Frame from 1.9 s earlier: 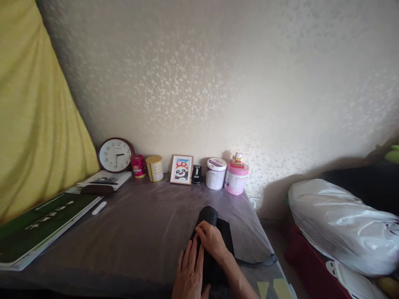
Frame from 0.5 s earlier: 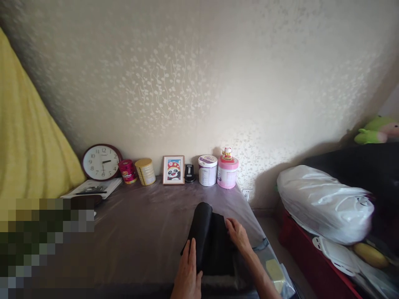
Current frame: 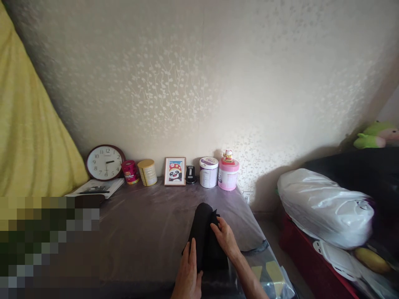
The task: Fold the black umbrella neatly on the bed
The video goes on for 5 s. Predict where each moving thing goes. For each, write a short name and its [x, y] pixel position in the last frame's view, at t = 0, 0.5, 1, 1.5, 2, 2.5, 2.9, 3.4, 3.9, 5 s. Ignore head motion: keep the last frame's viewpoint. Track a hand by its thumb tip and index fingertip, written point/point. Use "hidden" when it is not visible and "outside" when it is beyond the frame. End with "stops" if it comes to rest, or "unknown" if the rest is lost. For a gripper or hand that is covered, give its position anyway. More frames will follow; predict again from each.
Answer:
left hand: [194, 271]/[193, 241] [193, 271]/[191, 241] [193, 274]/[189, 236] [189, 279]/[188, 246] [189, 279]/[187, 246] [191, 272]/[187, 244] [190, 272]/[186, 245] [191, 272]/[186, 245] [190, 270]/[184, 244] [187, 273]/[185, 242]
right hand: [213, 223]/[213, 219] [198, 222]/[198, 216] [192, 226]/[189, 228] [192, 228]/[187, 230] [195, 209]/[191, 213] [225, 215]/[221, 214] [216, 226]/[217, 222] [201, 224]/[202, 217] [187, 236]/[188, 226] [189, 221]/[183, 225]

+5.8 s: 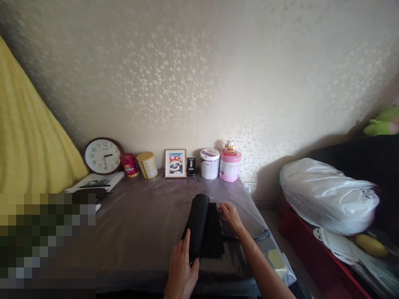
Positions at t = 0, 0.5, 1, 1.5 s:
right hand: [223, 204]/[217, 205] [209, 214]/[210, 207] [198, 219]/[198, 210] [197, 220]/[193, 226]

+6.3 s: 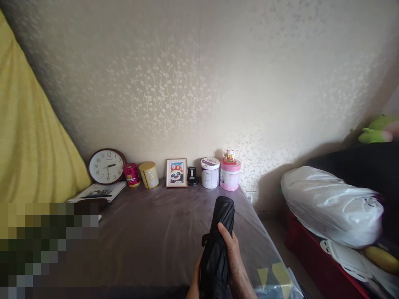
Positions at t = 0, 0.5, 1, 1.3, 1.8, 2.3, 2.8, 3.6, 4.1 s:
black folding umbrella: [217, 248] [216, 250] [214, 250] [214, 248] [210, 245] [209, 243] [209, 243] [206, 245] [206, 245]
left hand: [212, 269]/[211, 247] [206, 272]/[208, 252] [210, 282]/[201, 249] outside/[200, 250] [199, 274]/[203, 242] [199, 274]/[207, 243] [198, 276]/[207, 249] [194, 285]/[195, 251] [188, 297]/[193, 249]
right hand: [221, 225]/[216, 223] [219, 226]/[214, 225] [217, 227]/[213, 226] [215, 228]/[215, 226] [215, 234]/[221, 223] [217, 243]/[213, 242] [213, 243]/[210, 248] [212, 222]/[207, 222] [204, 241]/[195, 230]

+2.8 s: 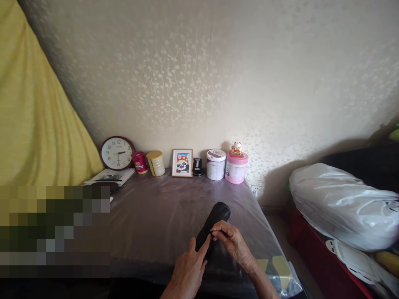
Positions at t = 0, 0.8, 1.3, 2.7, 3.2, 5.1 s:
black folding umbrella: [211, 231] [208, 233] [208, 232] [202, 229] [205, 215] [210, 230]
left hand: [199, 259]/[209, 236] [195, 267]/[197, 236] [189, 276]/[196, 235] [168, 259]/[184, 225] [186, 245]/[186, 233] [198, 272]/[198, 245]
right hand: [215, 231]/[212, 235] [215, 211]/[210, 211] [206, 229]/[198, 218] [243, 235]/[239, 233] [245, 235]/[239, 235] unknown

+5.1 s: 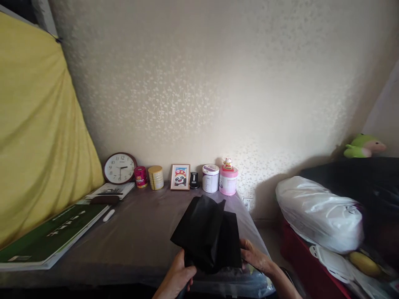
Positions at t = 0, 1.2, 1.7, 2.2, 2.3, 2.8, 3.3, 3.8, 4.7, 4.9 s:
black folding umbrella: [206, 233] [221, 241] [219, 242] [221, 243] [221, 242] [220, 240] [220, 243] [222, 244] [219, 241] [218, 241]
left hand: [196, 268]/[196, 247] [198, 275]/[201, 240] unknown

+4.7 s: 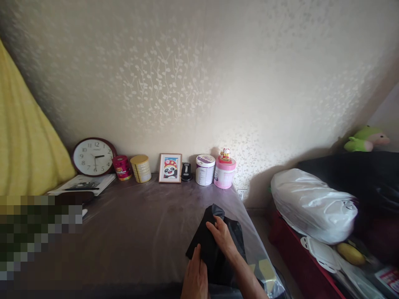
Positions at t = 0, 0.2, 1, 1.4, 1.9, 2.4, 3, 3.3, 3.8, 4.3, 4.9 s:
left hand: [195, 285]/[204, 254] [195, 286]/[199, 253] [202, 279]/[209, 254] [196, 282]/[208, 260] [196, 281]/[203, 247] [198, 286]/[202, 245] [199, 279]/[199, 244] [197, 280]/[199, 244] [198, 280]/[200, 244] [199, 280]/[200, 244] [199, 287]/[200, 245]
right hand: [208, 222]/[208, 217] [205, 225]/[207, 217] [201, 238]/[194, 239] [207, 230]/[201, 227] [214, 210]/[210, 207] [237, 218]/[234, 214] [240, 226]/[235, 223] [225, 244]/[221, 234] [246, 239]/[240, 236] unknown

